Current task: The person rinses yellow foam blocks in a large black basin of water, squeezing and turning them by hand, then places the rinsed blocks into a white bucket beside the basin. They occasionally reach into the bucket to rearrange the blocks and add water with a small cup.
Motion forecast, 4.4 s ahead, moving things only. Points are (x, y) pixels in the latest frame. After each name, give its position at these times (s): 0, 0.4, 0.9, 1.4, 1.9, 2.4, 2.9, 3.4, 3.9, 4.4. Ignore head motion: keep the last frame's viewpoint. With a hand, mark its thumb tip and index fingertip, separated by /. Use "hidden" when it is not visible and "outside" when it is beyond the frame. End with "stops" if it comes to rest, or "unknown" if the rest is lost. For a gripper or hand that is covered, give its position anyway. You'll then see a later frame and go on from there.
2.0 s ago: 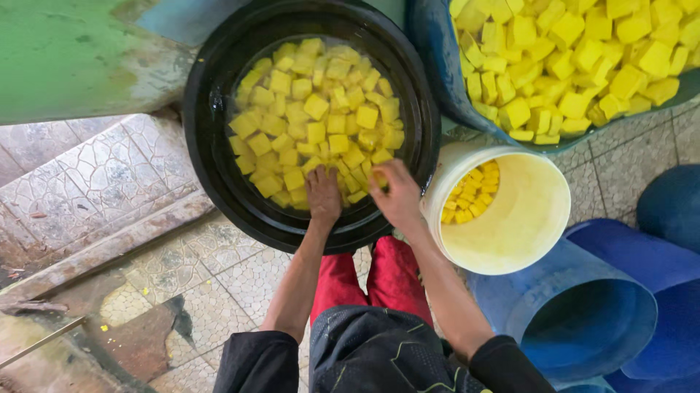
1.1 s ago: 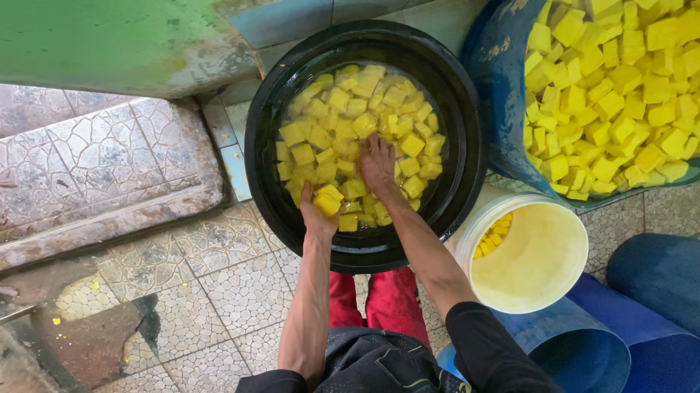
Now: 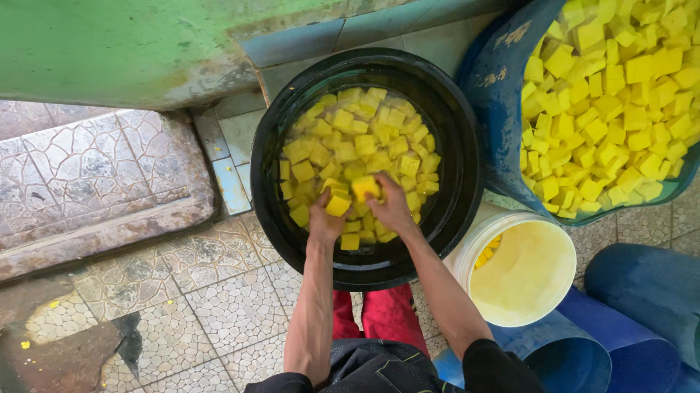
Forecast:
stack of yellow blocks: (337, 200) (328, 203) (351, 207) (432, 244) (476, 267) (459, 266) hidden hidden hidden hidden
left hand: (326, 184)/(335, 177) (306, 180)/(327, 170) (317, 197)/(342, 182) (398, 209)/(430, 212) (422, 230)/(427, 223) (353, 227)/(351, 219) (388, 208)/(384, 185) (365, 196)/(371, 191) (364, 200)/(372, 199) (365, 197)/(373, 196)
right hand: (363, 179)/(364, 162) (353, 152)/(368, 134) (369, 235)/(370, 207) (422, 279)/(457, 236) (477, 260)/(462, 259) (449, 264)/(469, 254) (400, 218)/(413, 198) (383, 213)/(389, 197) (394, 190)/(414, 169) (474, 181)/(474, 179)

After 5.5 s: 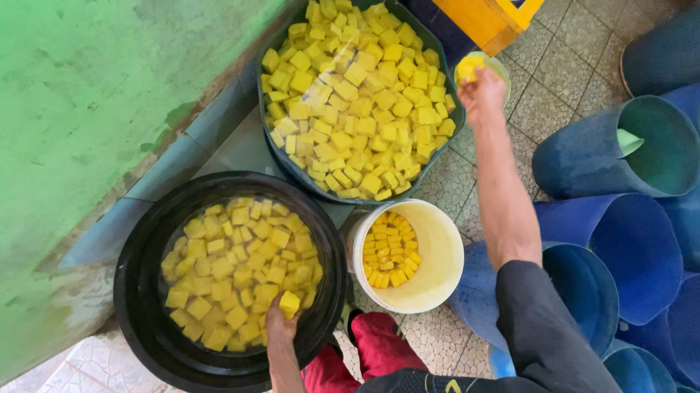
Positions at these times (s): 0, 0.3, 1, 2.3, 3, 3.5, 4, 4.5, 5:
stack of yellow blocks: (289, 305) (295, 302) (262, 317) (233, 301) (314, 288) (372, 246) hidden hidden hidden
stack of yellow blocks: hidden hidden hidden hidden hidden hidden hidden (259, 296) (248, 308)
left hand: (281, 282)/(283, 279) (282, 284)/(285, 280) (244, 306)/(243, 301) (213, 297)/(213, 283) (293, 273)/(310, 254) (298, 287)/(300, 277) (276, 297)/(257, 284) (260, 286)/(256, 281) (230, 294)/(234, 287)
right hand: (478, 62)/(477, 61) (471, 37)/(472, 32) (262, 286)/(264, 267) (227, 239)/(228, 223) (315, 297)/(331, 257) (360, 250)/(369, 227) (318, 271)/(312, 255) (264, 283)/(257, 268) (249, 263)/(251, 246)

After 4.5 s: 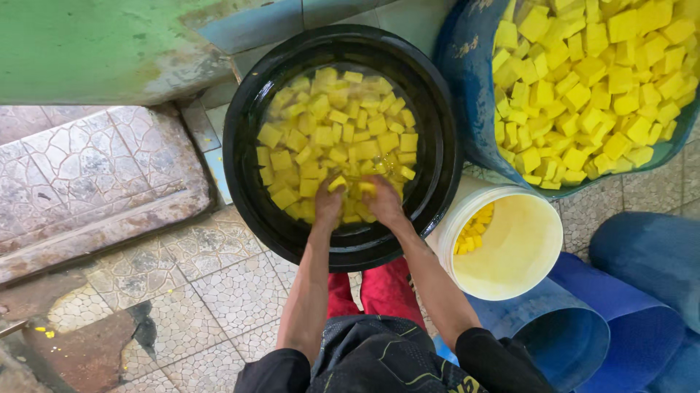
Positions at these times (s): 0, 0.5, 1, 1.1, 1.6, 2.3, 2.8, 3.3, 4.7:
stack of yellow blocks: (338, 184) (324, 188) (311, 174) (305, 170) (293, 181) (400, 220) (485, 228) hidden hidden
left hand: (347, 177)/(341, 168) (318, 166)/(321, 160) (292, 156)/(305, 148) (289, 152)/(298, 141) (268, 166)/(285, 156) (353, 198)/(396, 190) (427, 234)/(430, 231) (313, 247)/(317, 238) (303, 167)/(308, 162)
right hand: (353, 177)/(354, 158) (349, 149)/(359, 133) (330, 129)/(331, 102) (325, 126)/(330, 101) (305, 115)/(318, 89) (389, 263)/(415, 211) (479, 231)/(476, 211) (476, 218)/(482, 204) (329, 143)/(357, 133)

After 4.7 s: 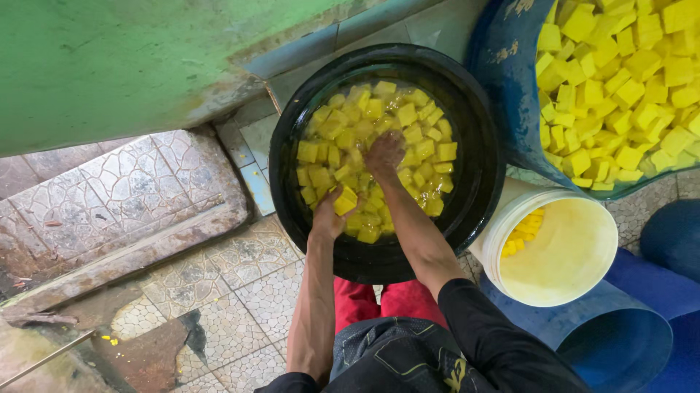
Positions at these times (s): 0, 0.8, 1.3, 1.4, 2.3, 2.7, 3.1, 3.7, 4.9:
stack of yellow blocks: (345, 200) (348, 212) (364, 200) (380, 195) (519, 199) hidden hidden hidden hidden
left hand: (340, 181)/(344, 175) (337, 186)/(357, 185) (326, 183)/(352, 174) (339, 180)/(371, 172) (451, 226)/(447, 215) (356, 209)/(355, 201) (329, 190)/(323, 182) (384, 200)/(381, 186) (533, 248)/(539, 233)
right hand: (363, 154)/(390, 142) (350, 111)/(358, 83) (378, 230)/(369, 206) (392, 223)/(414, 183) (531, 195)/(537, 214) (509, 212)/(537, 203) (381, 168)/(390, 151) (419, 196)/(421, 176) (536, 216)/(534, 209)

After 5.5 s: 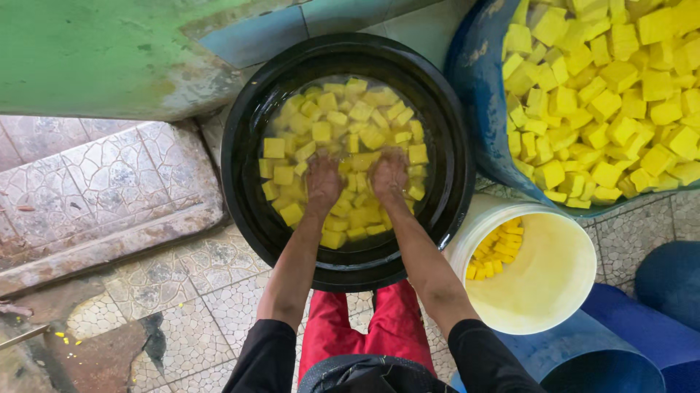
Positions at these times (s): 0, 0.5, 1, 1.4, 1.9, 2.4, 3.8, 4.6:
stack of yellow blocks: hidden (325, 186) (305, 181) (301, 183) (305, 179) (319, 183) hidden hidden
left hand: (343, 168)/(341, 137) (312, 160)/(322, 160) (292, 159)/(299, 147) (284, 165)/(295, 158) (287, 158)/(301, 150) (282, 171)/(309, 161) (319, 229)/(313, 222) (332, 184)/(334, 163)
right hand: (370, 159)/(384, 144) (333, 166)/(338, 146) (319, 143)/(325, 122) (301, 139)/(300, 117) (343, 113)/(358, 103) (324, 184)/(324, 154) (483, 215)/(493, 199) (333, 173)/(361, 165)

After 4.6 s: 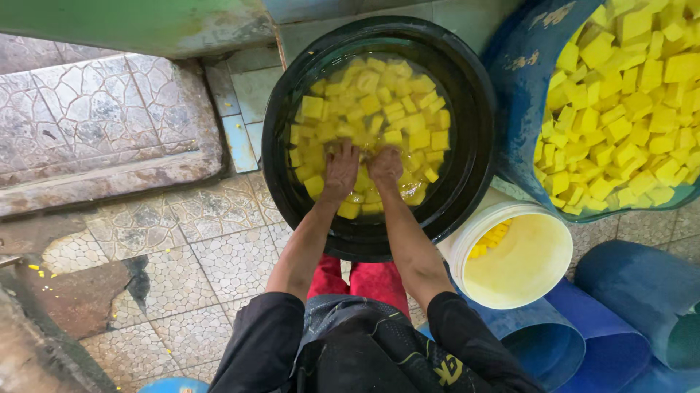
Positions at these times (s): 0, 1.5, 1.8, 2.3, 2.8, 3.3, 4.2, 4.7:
stack of yellow blocks: hidden (342, 137) (352, 143) (343, 160) (389, 170) (486, 216) hidden hidden
left hand: (356, 159)/(360, 139) (319, 110)/(341, 108) (329, 124)/(356, 121) (321, 143)/(351, 138) (342, 141)/(376, 135) (488, 178)/(497, 189) (348, 183)/(349, 175) (374, 142)/(369, 109)
right hand: (358, 148)/(385, 144) (365, 115)/(373, 102) (384, 91)/(422, 86) (380, 109)/(412, 80) (399, 196)/(414, 172) (500, 219)/(533, 195) (487, 216)/(497, 209) (383, 164)/(378, 150)

